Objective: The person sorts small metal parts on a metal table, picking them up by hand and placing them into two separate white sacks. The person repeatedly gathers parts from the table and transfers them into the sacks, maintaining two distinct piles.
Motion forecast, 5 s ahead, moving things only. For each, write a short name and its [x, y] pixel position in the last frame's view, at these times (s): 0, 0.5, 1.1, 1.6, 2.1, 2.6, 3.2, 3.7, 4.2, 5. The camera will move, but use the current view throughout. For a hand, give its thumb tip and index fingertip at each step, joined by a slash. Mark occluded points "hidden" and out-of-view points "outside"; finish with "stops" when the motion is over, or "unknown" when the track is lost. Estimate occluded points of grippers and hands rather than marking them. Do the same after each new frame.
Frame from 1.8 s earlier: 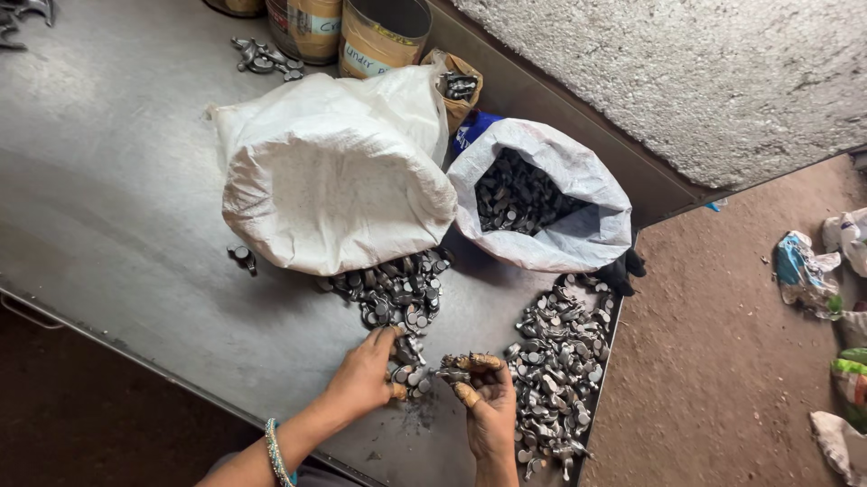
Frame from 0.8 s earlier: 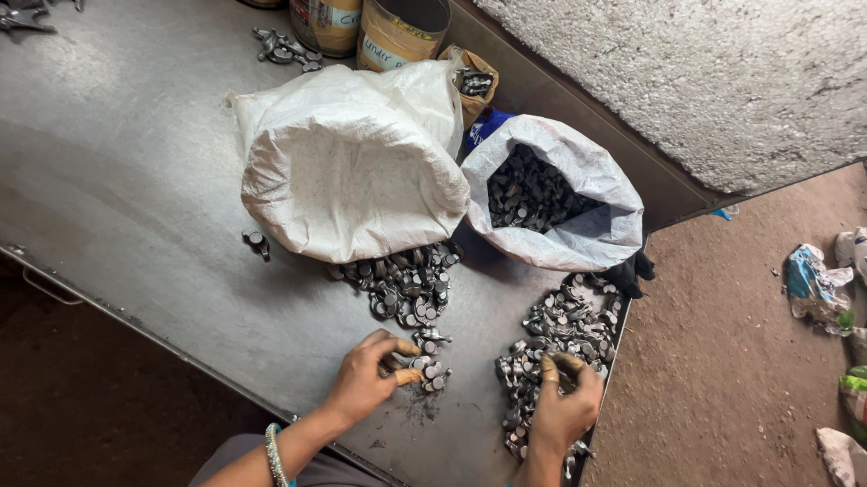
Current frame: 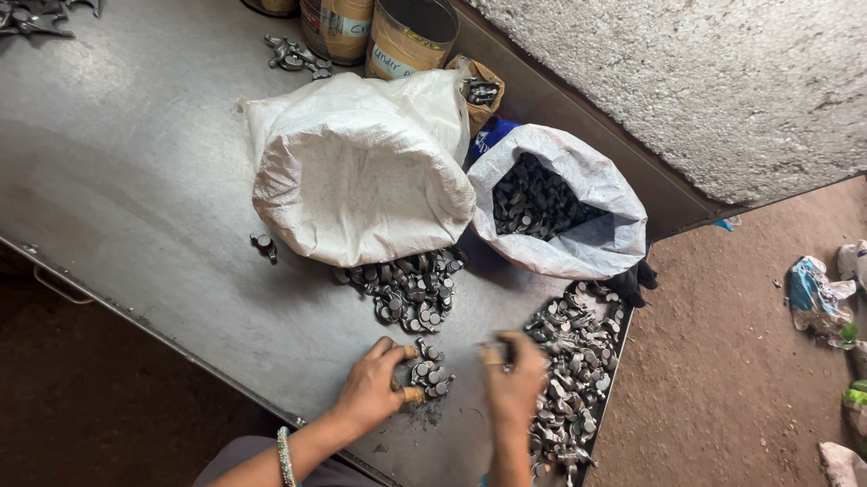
small metal rocker part: [429, 352] [503, 396] outside outside hidden hidden hidden hidden hidden hidden
small metal rocker part: hidden hidden hidden hidden [489, 410] [521, 438] outside outside hidden hidden
handful of small metal parts: hidden hidden hidden hidden hidden [442, 443] outside outside outside outside
left hand: [417, 391]/[415, 352] [446, 466]/[432, 424] outside outside [446, 374]/[469, 396] [495, 468]/[475, 424] outside outside outside outside
right hand: [485, 347]/[496, 338] [516, 400]/[519, 380] outside outside [497, 414]/[504, 405] [534, 437]/[542, 422] outside outside outside/[697, 461] outside

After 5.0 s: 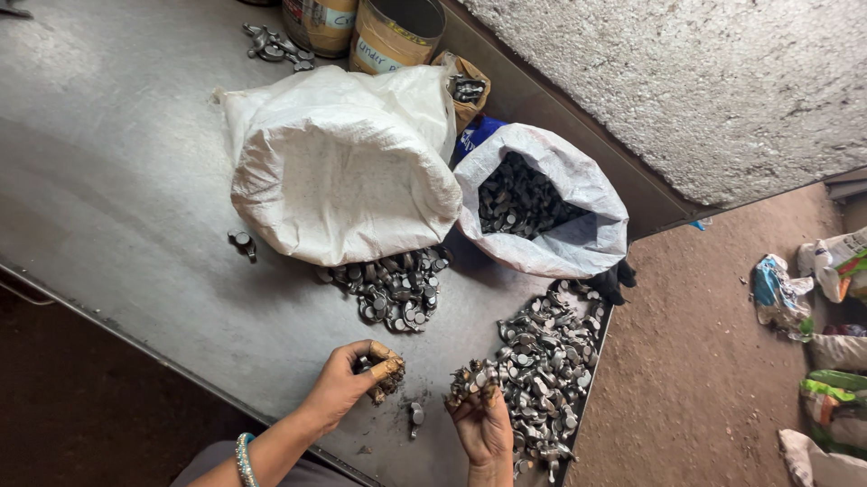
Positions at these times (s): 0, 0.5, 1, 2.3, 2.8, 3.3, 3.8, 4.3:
small metal rocker part: hidden hidden [410, 405] [426, 391] hidden hidden hidden hidden
small metal rocker part: [416, 415] [416, 415] [416, 415] [416, 415] [377, 391] [395, 392] [387, 388] [446, 334]
handful of small metal parts: [377, 369] [377, 366] [358, 355] [348, 406] [349, 412] [356, 411] [351, 401] [327, 359]
left hand: [392, 365]/[396, 364] [396, 364]/[399, 362] [376, 353]/[380, 350] [363, 400]/[375, 400] [361, 387]/[373, 404] [374, 400]/[379, 409] [371, 395]/[374, 407] [350, 344]/[354, 351]
right hand: [489, 390]/[486, 373] [470, 386]/[472, 364] [434, 390]/[440, 373] [433, 392]/[429, 378] [388, 395]/[397, 380] [419, 393]/[422, 383] [414, 386]/[415, 376] [448, 329]/[457, 324]

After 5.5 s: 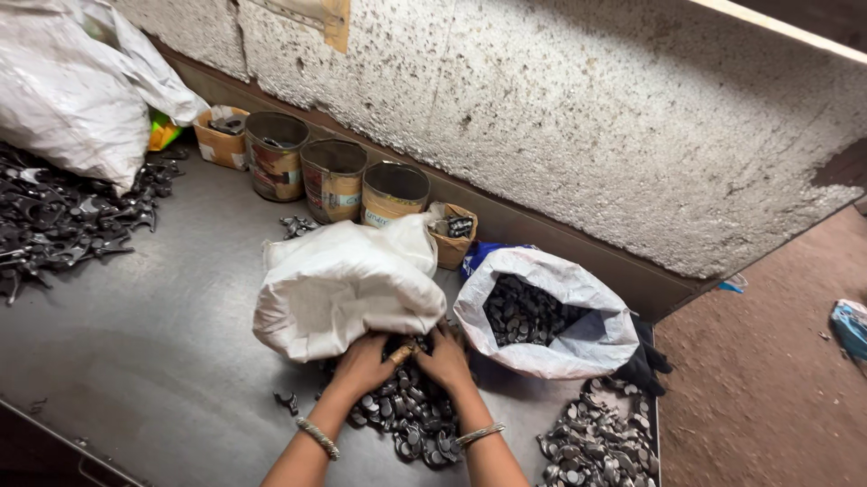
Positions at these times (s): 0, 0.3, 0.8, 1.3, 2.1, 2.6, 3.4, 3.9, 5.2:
white woven sack with rolled rim: [348, 288] [348, 288] [348, 288] [287, 249] [243, 410] [273, 446] [338, 373] stops
heap of small dark metal parts: [406, 403] [406, 422] [390, 479] outside stops
left hand: [418, 344]/[400, 307] [419, 355]/[399, 324] [389, 448]/[386, 419] [357, 310]/[356, 296] outside/[339, 442] outside/[272, 477] [441, 388]/[436, 356] outside/[418, 473] outside/[399, 486]
right hand: [406, 344]/[428, 315] [409, 365]/[426, 334] [391, 460]/[404, 416] [380, 338]/[394, 317] [439, 400]/[452, 376] [453, 414]/[453, 401] [458, 414]/[457, 401] outside/[475, 468] outside

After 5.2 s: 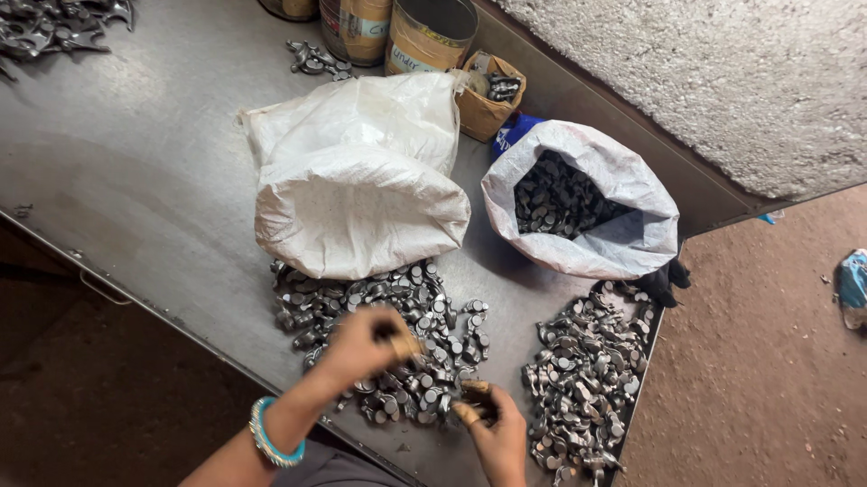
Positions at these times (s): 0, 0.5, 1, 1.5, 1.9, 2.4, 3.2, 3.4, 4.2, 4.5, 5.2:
heap of small dark metal parts: [393, 338] [393, 338] [408, 319] [394, 315] stops
small metal rocker part: hidden hidden hidden [475, 400] [451, 411] [451, 417] hidden hidden hidden hidden hidden
small metal rocker part: hidden hidden hidden hidden hidden hidden [451, 409] [464, 423] [465, 410] [465, 416] hidden
bunch of small metal parts: hidden hidden hidden hidden hidden hidden hidden hidden hidden [429, 429] [418, 412]
left hand: [416, 348]/[406, 341] [355, 420]/[331, 313] [406, 374]/[395, 295] [412, 382]/[417, 312] [436, 418]/[432, 399] [446, 425]/[435, 408] [387, 456]/[399, 392] [406, 440]/[416, 391] [450, 417]/[451, 401] [443, 406]/[448, 405] [425, 383]/[429, 384]
right hand: [456, 405]/[467, 386] [440, 409]/[455, 389] [442, 398]/[451, 369] [481, 415]/[497, 389] [457, 426]/[471, 397] [466, 431]/[469, 409] [431, 418]/[462, 387] [449, 433]/[466, 408] [491, 411]/[492, 399] [483, 417]/[483, 408] [470, 397]/[492, 383]

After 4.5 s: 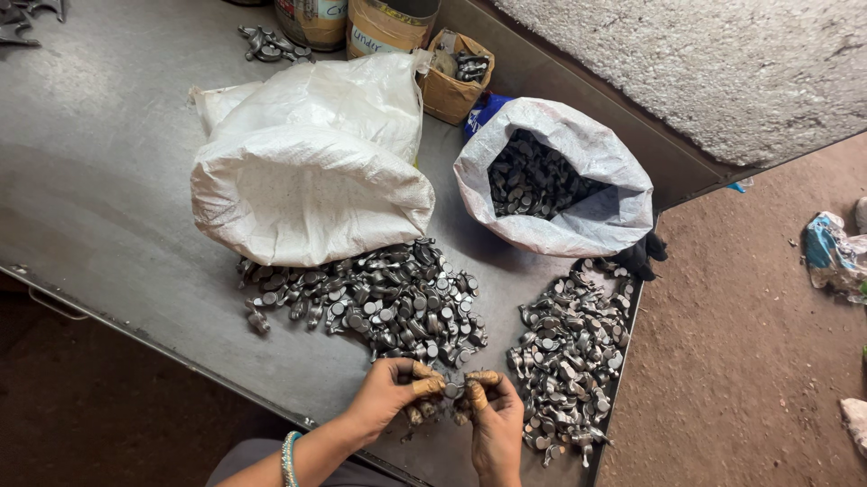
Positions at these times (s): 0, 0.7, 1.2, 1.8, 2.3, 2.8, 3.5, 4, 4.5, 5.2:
bunch of small metal parts: [421, 403] [410, 389] [413, 394] [418, 391] [417, 400] [417, 402] [427, 407] [431, 405] [429, 417] [416, 383]
left hand: [433, 380]/[437, 380] [415, 361]/[419, 363] [423, 362]/[429, 374] [422, 353]/[434, 364] [426, 362]/[437, 372] [426, 362]/[436, 375] [450, 381]/[446, 375] [452, 375]/[457, 369] [451, 380]/[460, 394] [415, 337]/[430, 346]
right hand: [470, 388]/[471, 381] [458, 371]/[478, 357] [500, 391]/[509, 358] [470, 344]/[491, 321] [462, 377]/[484, 351] [544, 329]/[579, 313] [487, 380]/[484, 361] [490, 381]/[486, 366] [494, 379]/[485, 369] [445, 368]/[458, 333]

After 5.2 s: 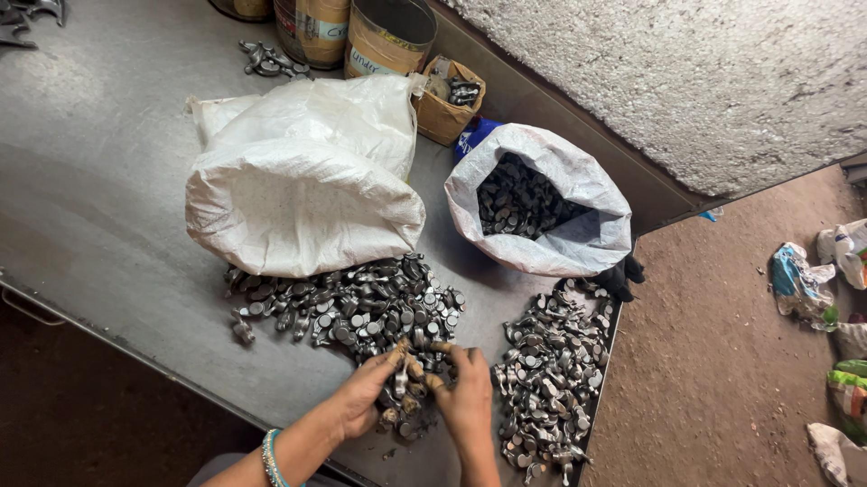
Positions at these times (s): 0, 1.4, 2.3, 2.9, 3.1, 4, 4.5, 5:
small metal rocker part: hidden [465, 341] [473, 388] hidden hidden hidden hidden hidden
small metal rocker part: hidden hidden hidden [454, 334] [453, 364] [476, 380] [560, 327] hidden
left hand: [401, 349]/[416, 358] [409, 358]/[417, 369] stops
right hand: [430, 381]/[444, 346] [448, 345]/[462, 328] [483, 399]/[484, 381] [446, 340]/[455, 318] [442, 384]/[456, 361] [487, 390]/[480, 376] [535, 344]/[542, 327] [451, 384]/[466, 351]

